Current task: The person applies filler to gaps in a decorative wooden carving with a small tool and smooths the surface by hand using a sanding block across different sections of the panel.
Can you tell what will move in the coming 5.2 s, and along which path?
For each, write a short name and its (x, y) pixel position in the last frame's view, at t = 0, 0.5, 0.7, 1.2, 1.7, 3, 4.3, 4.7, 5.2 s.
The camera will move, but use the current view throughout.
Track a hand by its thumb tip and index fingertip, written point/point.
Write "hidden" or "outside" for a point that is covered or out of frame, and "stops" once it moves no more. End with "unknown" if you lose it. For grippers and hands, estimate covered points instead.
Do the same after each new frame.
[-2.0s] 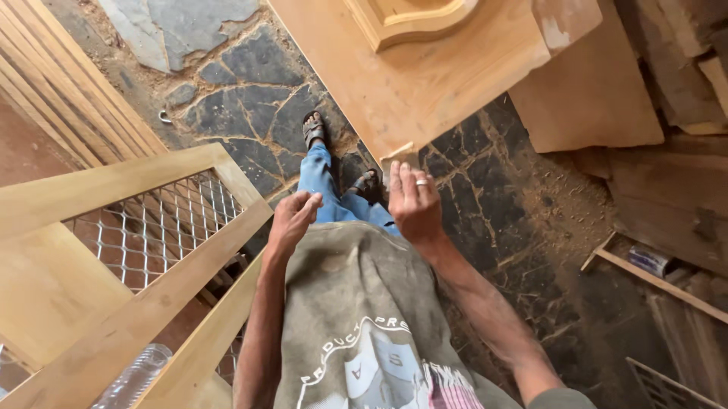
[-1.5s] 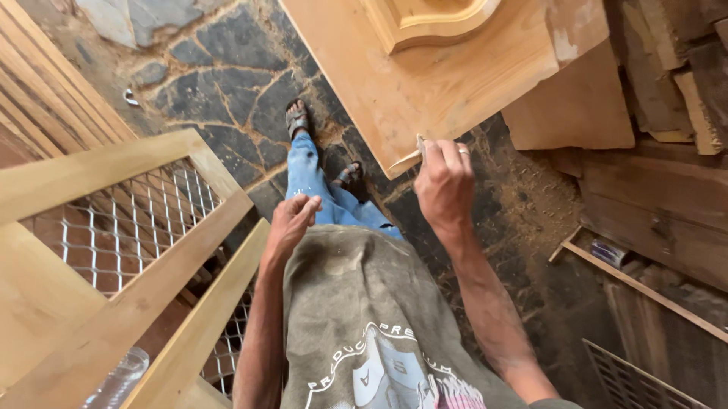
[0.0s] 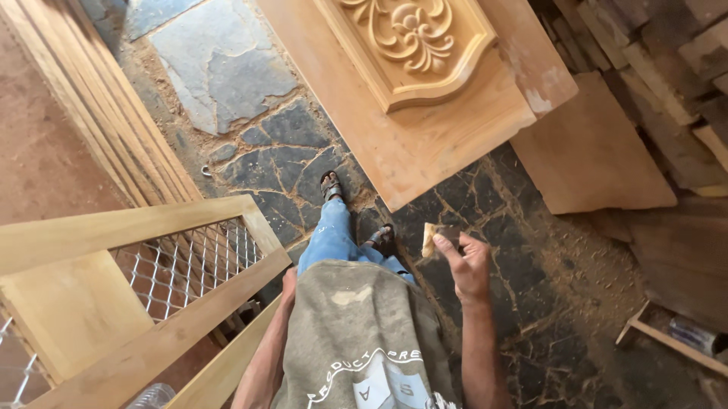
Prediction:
small metal putty scraper with filler: (439, 240) (400, 156) (379, 162) (390, 165) (414, 177) (329, 92) (309, 77) (330, 107) (330, 130)
left hand: (317, 261)/(316, 263) (312, 286)/(314, 291) (318, 299)/(325, 305) (287, 245)/(293, 250) (282, 238)/(293, 245) outside outside stops
right hand: (438, 237)/(433, 235) (398, 159)/(398, 147) (384, 172)/(377, 156) (402, 168)/(382, 159) (411, 184)/(406, 183) (329, 105)/(335, 82) (306, 92)/(315, 73) (328, 119)/(337, 99) (324, 132)/(335, 125)

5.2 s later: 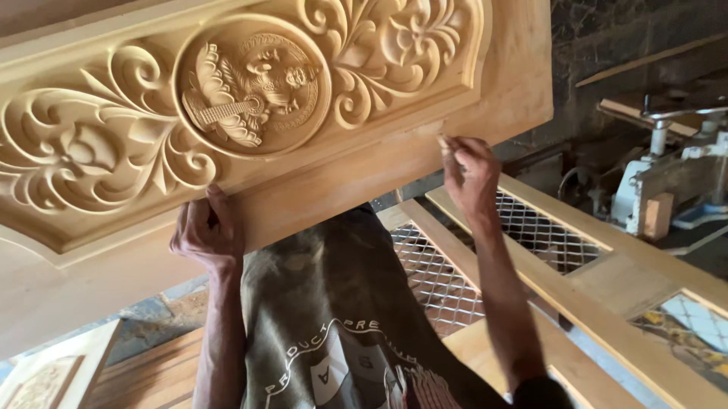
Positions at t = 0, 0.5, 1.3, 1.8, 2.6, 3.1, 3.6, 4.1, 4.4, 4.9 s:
small metal putty scraper with filler: (448, 145) (434, 138) (420, 145) (402, 149) (405, 147) (391, 148) (413, 189) (507, 159) (532, 144) (538, 153)
left hand: (208, 185)/(216, 219) (207, 191)/(217, 223) (210, 192)/(222, 221) (209, 192)/(218, 221) (210, 190)/(217, 220) (212, 187)/(218, 214) (196, 180)/(203, 211) (261, 175)/(255, 188) (404, 139)/(369, 134) (429, 130)/(398, 118)
right hand: (448, 152)/(445, 139) (432, 148)/(432, 134) (416, 159)/(420, 134) (391, 172)/(391, 148) (408, 163)/(403, 149) (383, 159)/(383, 151) (409, 185)/(407, 181) (507, 157)/(506, 150) (530, 144)/(531, 137) (537, 153)/(534, 146)

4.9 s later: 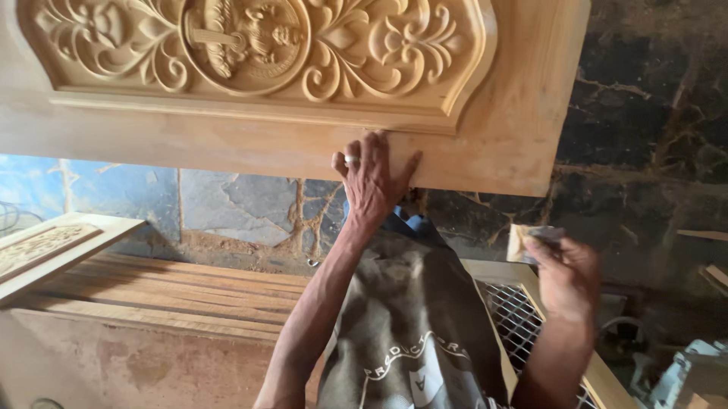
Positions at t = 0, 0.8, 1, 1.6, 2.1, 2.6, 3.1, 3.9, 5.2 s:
small metal putty scraper with filler: (532, 243) (534, 223) (549, 199) (674, 97) outside outside outside outside outside
left hand: (420, 163)/(393, 136) (414, 154)/(406, 169) (417, 137)/(407, 162) (459, 73)/(450, 86) (426, 172)/(444, 192) (449, 191)/(453, 192) (585, 168)/(574, 190) (624, 114)/(616, 129) (581, 129)/(573, 137)
right hand: (531, 243)/(531, 234) (550, 218)/(542, 209) (564, 193)/(552, 182) (690, 91)/(676, 80) outside outside outside outside outside

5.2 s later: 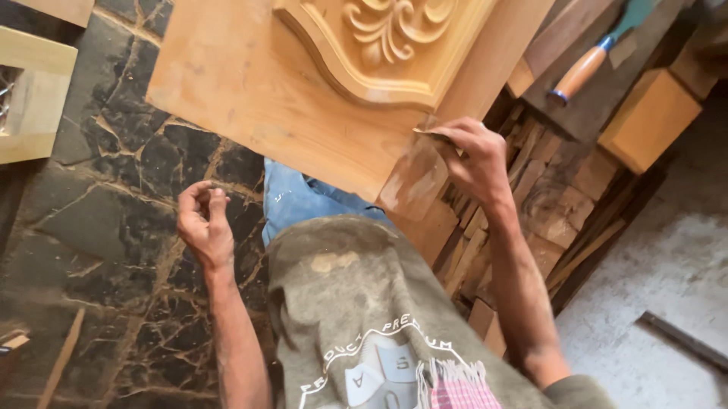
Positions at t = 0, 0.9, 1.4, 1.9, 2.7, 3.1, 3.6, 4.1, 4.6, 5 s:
small metal putty scraper with filler: (433, 134) (418, 142) (437, 175) (440, 189) (296, 144) (283, 148) (289, 150) (318, 188) (428, 196) (429, 212)
left hand: (216, 191)/(209, 185) (250, 164)/(243, 155) (245, 194)/(250, 191) (359, 188)/(339, 149) (238, 170)/(192, 162) (210, 205)/(183, 207) (200, 179)/(178, 169) (203, 176)/(180, 159) (305, 149)/(255, 101) (369, 226)/(373, 187)
right hand: (441, 141)/(432, 131) (434, 154)/(418, 129) (437, 183)/(430, 174) (442, 190)/(437, 185) (314, 158)/(296, 140) (300, 159)/(275, 140) (305, 159)/(286, 154) (324, 199)/(315, 189) (428, 204)/(421, 193) (436, 213)/(430, 199)

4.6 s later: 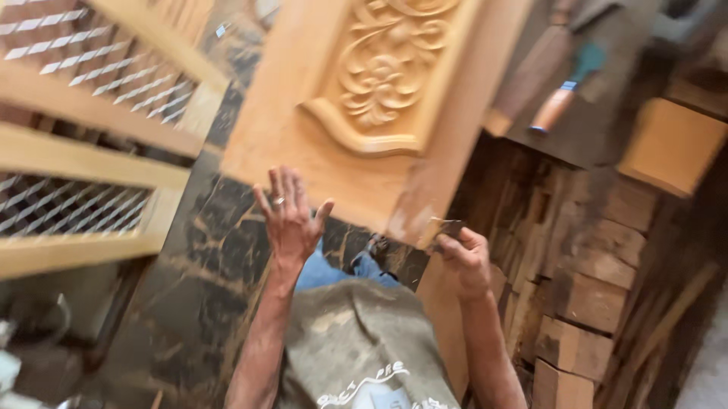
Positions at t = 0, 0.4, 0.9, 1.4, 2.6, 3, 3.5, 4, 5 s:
small metal putty scraper with filler: (442, 234) (447, 249) (439, 231) (348, 199) (368, 156) (316, 161) outside outside outside
left hand: (332, 204)/(294, 173) (396, 270)/(393, 232) (392, 250)/(381, 209) (355, 235)/(353, 191) (257, 159)/(292, 132) (315, 15)/outside outside outside outside
right hand: (444, 240)/(436, 232) (454, 249)/(446, 237) (446, 229)/(436, 217) (354, 197)/(345, 186) (379, 163)/(384, 152) (323, 169)/(333, 159) outside outside outside

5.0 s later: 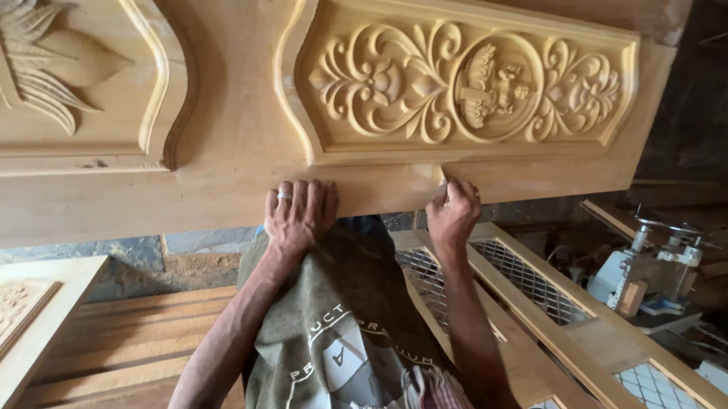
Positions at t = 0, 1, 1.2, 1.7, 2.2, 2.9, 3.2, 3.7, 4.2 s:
small metal putty scraper with filler: (444, 178) (428, 182) (423, 181) (436, 173) (395, 182) (461, 187) (507, 155) (466, 143) (375, 141)
left hand: (330, 181)/(317, 195) (334, 187)/(320, 190) (330, 190)/(322, 189) (331, 187)/(319, 195) (330, 183)/(315, 198) (372, 198)/(379, 170) (413, 222)/(419, 185) (317, 191)/(249, 151) (287, 210)/(279, 162)
right hand: (443, 188)/(444, 173) (432, 189)/(432, 178) (435, 188)/(430, 172) (432, 182)/(435, 170) (402, 194)/(397, 178) (474, 180)/(468, 167) (519, 151)/(513, 146) (482, 134)/(468, 131) (391, 136)/(377, 128)

